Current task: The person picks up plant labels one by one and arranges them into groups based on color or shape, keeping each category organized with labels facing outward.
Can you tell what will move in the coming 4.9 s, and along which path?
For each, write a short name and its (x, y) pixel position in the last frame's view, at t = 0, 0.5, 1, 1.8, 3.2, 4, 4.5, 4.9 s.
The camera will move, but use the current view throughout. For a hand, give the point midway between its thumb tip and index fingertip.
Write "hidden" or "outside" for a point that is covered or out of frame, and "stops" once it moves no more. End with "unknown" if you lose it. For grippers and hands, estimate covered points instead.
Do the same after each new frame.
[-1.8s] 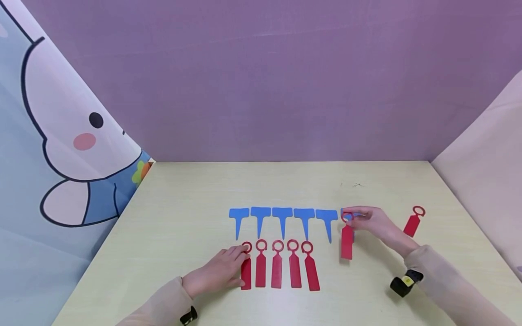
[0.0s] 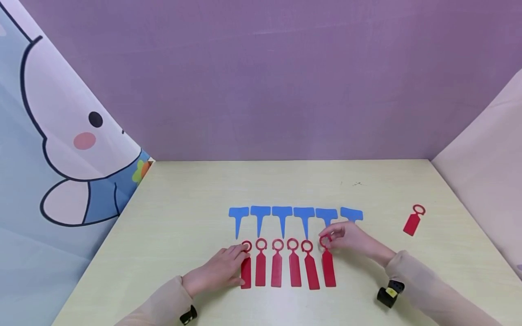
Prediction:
right hand: (321, 242) (320, 246) (318, 246) (327, 237) (381, 210) (406, 208) (413, 207) (414, 209)

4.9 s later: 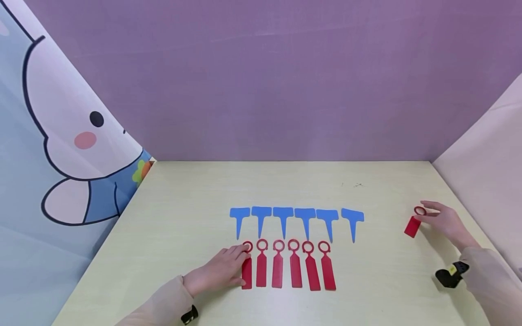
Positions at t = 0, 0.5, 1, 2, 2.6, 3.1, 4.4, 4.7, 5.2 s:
red ring-top plant label: (414, 224) (414, 224) (414, 223) (414, 225) (414, 224) (417, 225) (397, 226) (390, 226) (379, 228)
right hand: (416, 211) (416, 213) (417, 213) (419, 214) (416, 212) (418, 211) (400, 209) (392, 209) (378, 209)

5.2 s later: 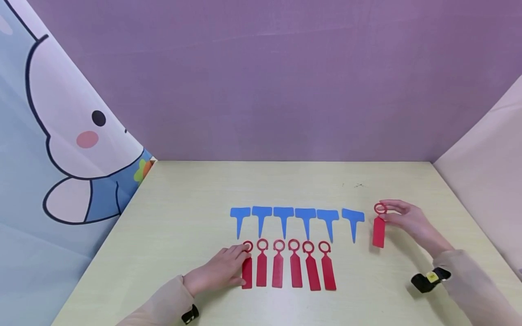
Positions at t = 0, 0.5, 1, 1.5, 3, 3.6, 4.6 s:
red ring-top plant label: (379, 228) (370, 236) (363, 245) (355, 253) (344, 264) (344, 266) hidden
right hand: (379, 210) (369, 217) (360, 224) (354, 230) (340, 241) (338, 244) unknown

